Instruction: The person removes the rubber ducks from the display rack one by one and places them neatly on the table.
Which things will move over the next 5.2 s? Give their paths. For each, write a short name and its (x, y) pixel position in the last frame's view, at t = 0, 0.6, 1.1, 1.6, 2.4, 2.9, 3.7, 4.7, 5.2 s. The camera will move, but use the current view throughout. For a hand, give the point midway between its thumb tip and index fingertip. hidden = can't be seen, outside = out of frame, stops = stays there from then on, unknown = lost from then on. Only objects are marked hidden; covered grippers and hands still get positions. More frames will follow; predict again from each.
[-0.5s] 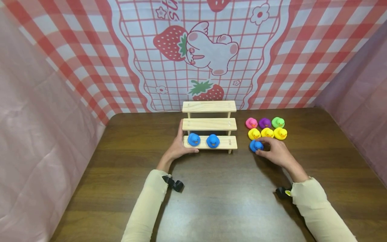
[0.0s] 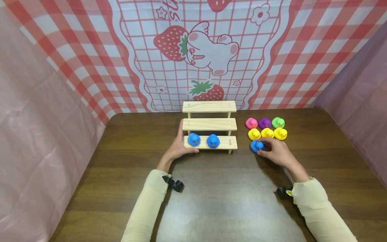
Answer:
blue rubber duck: (213, 141) (213, 141) (213, 141) (213, 141) (213, 141) (213, 141) (213, 141) (228, 134) (245, 133)
right hand: (260, 146) (263, 141) (256, 130) (240, 125) (219, 137) (216, 141) (215, 140) (231, 134) (248, 133)

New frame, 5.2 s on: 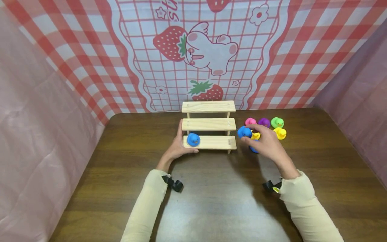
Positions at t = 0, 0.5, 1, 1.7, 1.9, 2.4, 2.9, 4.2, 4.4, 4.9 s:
blue rubber duck: (244, 133) (260, 133) (272, 137) (272, 144) stops
right hand: (248, 133) (262, 133) (273, 136) (273, 143) (272, 144) (272, 145) (271, 145) (239, 127) (231, 128) (217, 132)

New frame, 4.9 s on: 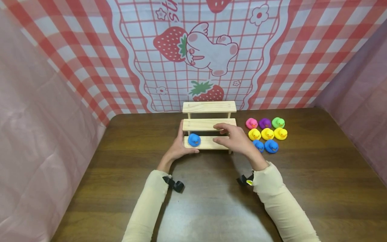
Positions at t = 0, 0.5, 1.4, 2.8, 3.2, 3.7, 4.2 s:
blue rubber duck: (194, 141) (194, 141) (194, 140) (202, 136) (210, 134) (223, 132) (239, 130)
right hand: (217, 133) (208, 138) (198, 139) (206, 136) (215, 134) (228, 132) (243, 130)

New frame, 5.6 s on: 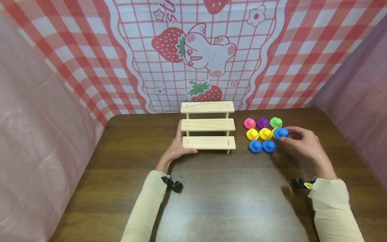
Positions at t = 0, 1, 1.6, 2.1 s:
blue rubber duck: (281, 134) (283, 141) (283, 144) (282, 145)
right hand: (284, 133) (287, 141) (287, 144) (286, 145)

